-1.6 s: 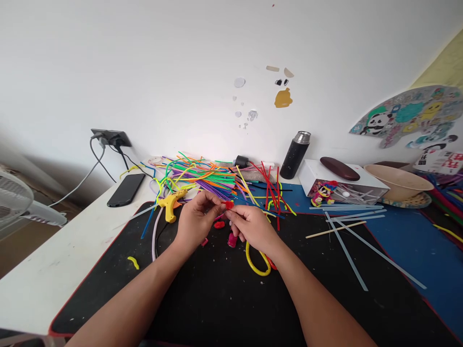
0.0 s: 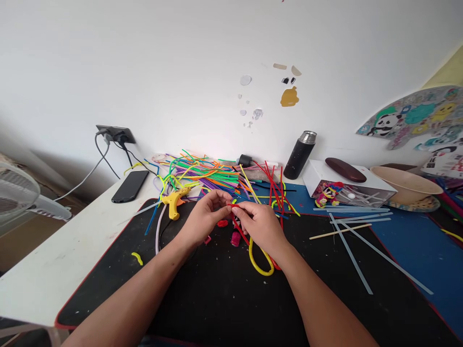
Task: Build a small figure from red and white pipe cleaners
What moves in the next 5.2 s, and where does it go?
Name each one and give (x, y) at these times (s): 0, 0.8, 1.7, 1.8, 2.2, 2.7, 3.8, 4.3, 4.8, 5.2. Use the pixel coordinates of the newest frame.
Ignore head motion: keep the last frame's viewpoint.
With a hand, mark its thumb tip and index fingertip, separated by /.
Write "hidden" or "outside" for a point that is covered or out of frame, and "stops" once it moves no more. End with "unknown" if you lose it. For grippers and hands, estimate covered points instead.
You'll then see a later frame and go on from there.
red pipe cleaner coil: (233, 206) (234, 208) (230, 207) (231, 206) (236, 208) (234, 210) (224, 212) (226, 210) (226, 209) (232, 204)
left hand: (236, 206)/(230, 201) (235, 216)/(234, 204) (225, 206)/(236, 198) (229, 212)/(239, 201) (232, 216)/(239, 215) (234, 214)/(233, 216) (229, 205)/(227, 204) (222, 202)/(238, 200) (225, 209)/(235, 213) (239, 214)/(235, 217)
right hand: (234, 207)/(234, 219) (239, 203)/(237, 212) (233, 208)/(231, 217) (234, 206)/(231, 215) (234, 206)/(231, 215) (231, 211)/(231, 222) (227, 215)/(224, 223) (229, 212)/(229, 223) (231, 210)/(227, 216) (236, 205)/(233, 215)

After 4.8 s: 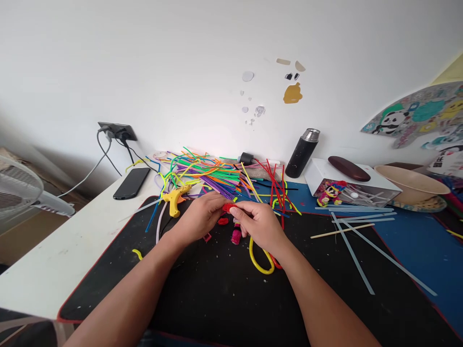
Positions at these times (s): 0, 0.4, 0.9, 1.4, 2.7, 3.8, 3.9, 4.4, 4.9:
red pipe cleaner coil: (227, 207) (233, 202) (238, 199) (234, 201) (224, 210) (231, 204) stops
left hand: (226, 207)/(236, 211) (240, 212)/(235, 215) (239, 211)/(234, 211) (241, 221)/(243, 225) (231, 198)/(229, 199) (233, 199)/(234, 193) (235, 203)/(234, 193) (234, 201)/(233, 202) (234, 201)/(231, 203)
right hand: (232, 208)/(228, 214) (236, 202)/(234, 213) (241, 198)/(240, 210) (237, 201)/(237, 214) (227, 214)/(227, 225) (232, 205)/(232, 216) (234, 202)/(235, 213) (232, 206)/(230, 213) (230, 206)/(230, 212)

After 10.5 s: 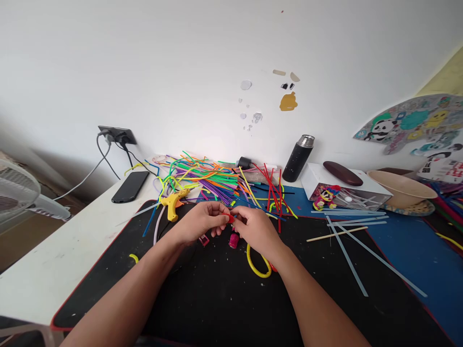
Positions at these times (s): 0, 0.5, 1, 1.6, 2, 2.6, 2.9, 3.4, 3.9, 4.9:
red pipe cleaner coil: (231, 219) (231, 216) (229, 214) (227, 214) (227, 214) (230, 211) (230, 210) stops
left hand: (234, 219)/(229, 220) (234, 221)/(230, 219) (235, 219)/(230, 217) (233, 217)/(230, 217) (231, 218)/(228, 220) (237, 211)/(231, 215) (239, 212)/(231, 214) (236, 208)/(231, 210) stops
right hand: (230, 218)/(227, 221) (230, 211)/(230, 216) (228, 212)/(232, 214) (226, 215)/(233, 215) (226, 215)/(229, 214) (231, 206)/(234, 214) (231, 206)/(235, 212) (232, 204)/(235, 215) (234, 202)/(238, 213) (232, 206)/(236, 214)

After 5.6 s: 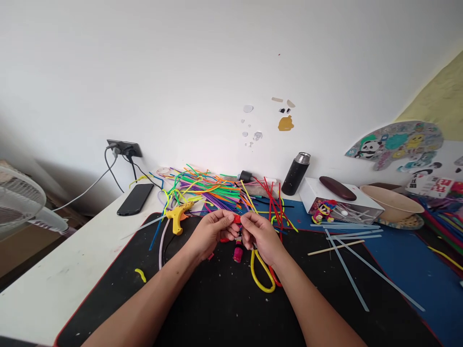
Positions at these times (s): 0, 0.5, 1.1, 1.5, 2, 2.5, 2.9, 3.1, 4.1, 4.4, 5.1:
left hand: (237, 216)/(236, 222) (239, 217)/(237, 221) (240, 218)/(238, 221) (241, 220)/(237, 223) (242, 224)/(237, 228) (243, 225)/(237, 229) (243, 222)/(239, 228) (242, 221)/(239, 227) (243, 218)/(241, 224) (244, 219)/(244, 222) (240, 217)/(244, 217)

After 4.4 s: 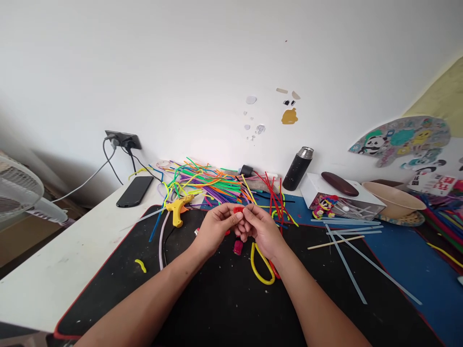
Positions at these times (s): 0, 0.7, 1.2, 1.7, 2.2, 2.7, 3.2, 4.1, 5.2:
red pipe cleaner coil: (238, 210) (241, 212) (239, 211) (238, 212) (238, 211) (238, 211) (235, 213) (226, 231) hidden
left hand: (245, 212)/(245, 215) (241, 210)/(245, 210) (238, 209)/(240, 215) (243, 217)/(240, 209) (241, 213)/(239, 210) (242, 214)/(239, 211) (238, 216)/(236, 211) (227, 229)/(228, 233) (229, 211)/(225, 214)
right hand: (243, 209)/(244, 218) (245, 209)/(246, 217) (243, 210)/(245, 218) (244, 209)/(245, 218) (239, 214)/(239, 212) (239, 215)/(241, 215) (237, 217)/(236, 215) (242, 211)/(239, 214) (270, 201)/(269, 205)

